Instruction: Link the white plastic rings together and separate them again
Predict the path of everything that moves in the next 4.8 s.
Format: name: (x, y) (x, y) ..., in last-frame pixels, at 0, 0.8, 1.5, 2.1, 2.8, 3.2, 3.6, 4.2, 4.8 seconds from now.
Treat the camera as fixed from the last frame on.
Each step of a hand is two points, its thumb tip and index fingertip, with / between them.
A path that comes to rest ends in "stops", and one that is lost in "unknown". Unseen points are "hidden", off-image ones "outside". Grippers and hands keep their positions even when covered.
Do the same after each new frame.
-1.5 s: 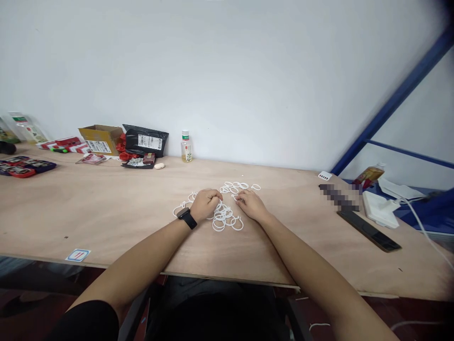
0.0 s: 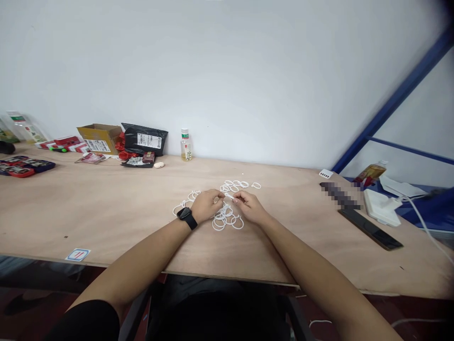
white plastic ring: hidden hidden hidden (234, 190) (236, 198) (238, 203) (229, 200) (225, 204) hidden
right hand: (234, 199)/(232, 200) (232, 200)/(229, 201) (230, 203)/(228, 205) (236, 200)/(232, 190) (237, 201)/(236, 191) (240, 199)/(239, 200) (230, 201)/(228, 203) (226, 207)/(223, 206) (227, 205)/(225, 202)

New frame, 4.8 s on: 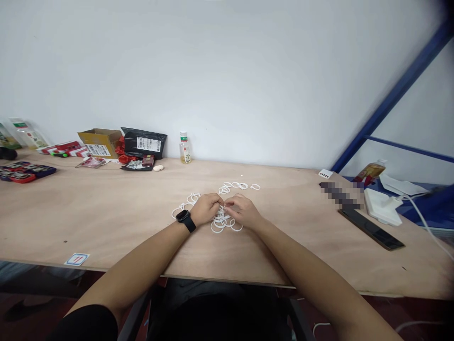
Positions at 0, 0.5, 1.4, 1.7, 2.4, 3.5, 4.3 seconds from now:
white plastic ring: (255, 187) (253, 186) (225, 202) (224, 202) hidden hidden hidden
white plastic ring: hidden (239, 185) (239, 185) (239, 185) (239, 187) (238, 197) (235, 202)
left hand: (216, 203)/(224, 207) (219, 204)/(225, 197) (223, 203)/(228, 201) (222, 205)/(229, 201) (217, 204)/(223, 206) (217, 200)/(223, 201) (224, 203)/(225, 198)
right hand: (226, 206)/(224, 204) (251, 192)/(250, 183) (228, 203)/(225, 203) (227, 203)/(225, 202) (240, 195)/(238, 185) (238, 199)/(233, 197) (240, 200)/(236, 204)

